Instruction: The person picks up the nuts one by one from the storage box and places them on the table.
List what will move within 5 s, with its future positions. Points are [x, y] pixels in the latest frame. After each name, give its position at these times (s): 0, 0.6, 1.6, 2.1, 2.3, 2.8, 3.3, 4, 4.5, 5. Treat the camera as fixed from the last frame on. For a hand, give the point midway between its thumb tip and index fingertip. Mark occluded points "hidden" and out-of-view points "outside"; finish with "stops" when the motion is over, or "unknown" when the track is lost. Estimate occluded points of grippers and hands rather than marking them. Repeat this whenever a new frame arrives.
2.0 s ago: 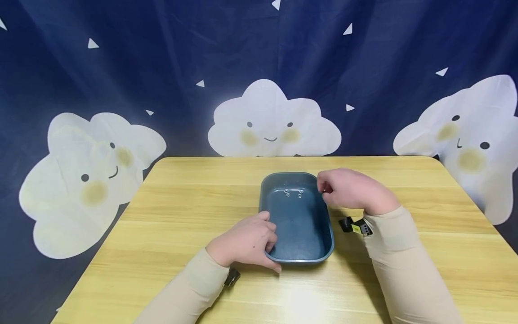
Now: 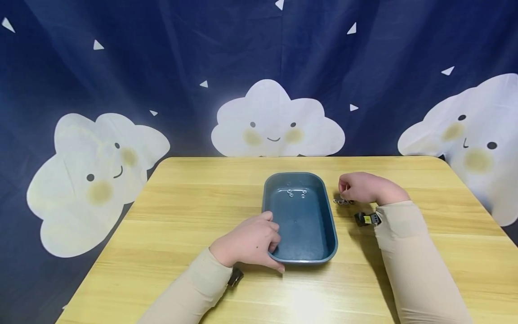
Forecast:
right hand: [344, 195] [328, 196] [303, 201] [286, 203] [289, 205] [292, 209] [292, 209] [292, 210] [296, 211] [301, 213]

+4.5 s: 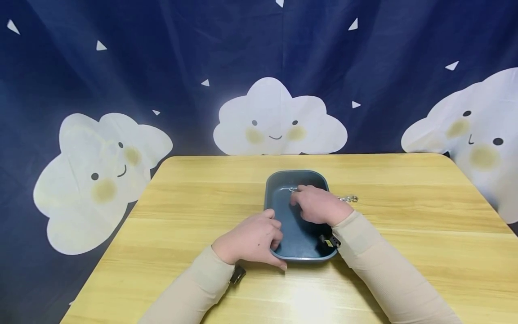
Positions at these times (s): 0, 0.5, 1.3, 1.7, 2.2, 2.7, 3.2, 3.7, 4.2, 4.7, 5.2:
small silver nut: hidden hidden hidden hidden hidden hidden [308, 201] [321, 197] [335, 191] [354, 189] [361, 194]
right hand: [297, 209] [303, 211] [306, 217] [305, 217] [301, 216] [294, 211] [307, 198] [322, 193] [336, 188] [356, 184] [362, 191]

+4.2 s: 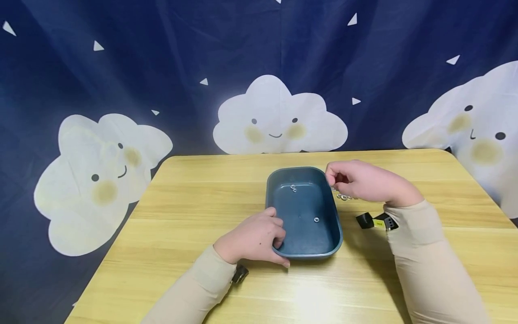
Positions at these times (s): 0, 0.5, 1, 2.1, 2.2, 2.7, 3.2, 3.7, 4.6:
small silver nut: [335, 189] [354, 187] [362, 191] [358, 194] stops
right hand: [336, 186] [356, 182] [363, 189] [357, 190] [355, 190] [341, 183] [317, 200] [312, 218] [307, 222]

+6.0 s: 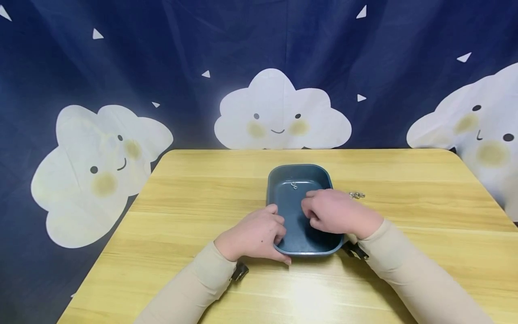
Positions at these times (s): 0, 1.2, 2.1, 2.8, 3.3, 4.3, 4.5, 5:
small silver nut: hidden [357, 194] [344, 206] hidden hidden hidden hidden hidden
right hand: [314, 218] [357, 192] [346, 200] [321, 194] [297, 189] [286, 190] [288, 194] [290, 201]

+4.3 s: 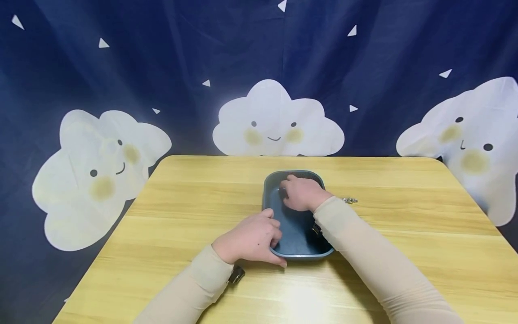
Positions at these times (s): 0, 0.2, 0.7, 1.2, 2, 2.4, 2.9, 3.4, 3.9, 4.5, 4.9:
right hand: [282, 194] [284, 198] [286, 205] [288, 205] [314, 203] [320, 204] [331, 201] [344, 201] [344, 207] [340, 203] [325, 195]

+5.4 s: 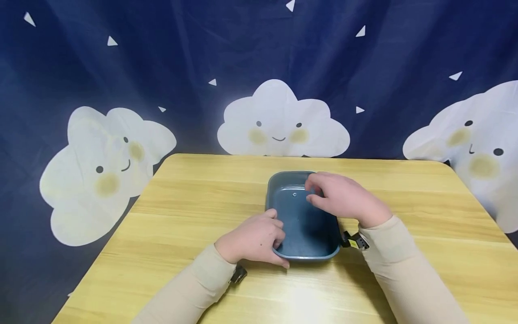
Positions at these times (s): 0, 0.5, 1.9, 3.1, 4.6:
small silver nut: [294, 194] hidden hidden hidden [351, 212]
right hand: [307, 196] [288, 190] [291, 208] [303, 214] [357, 211]

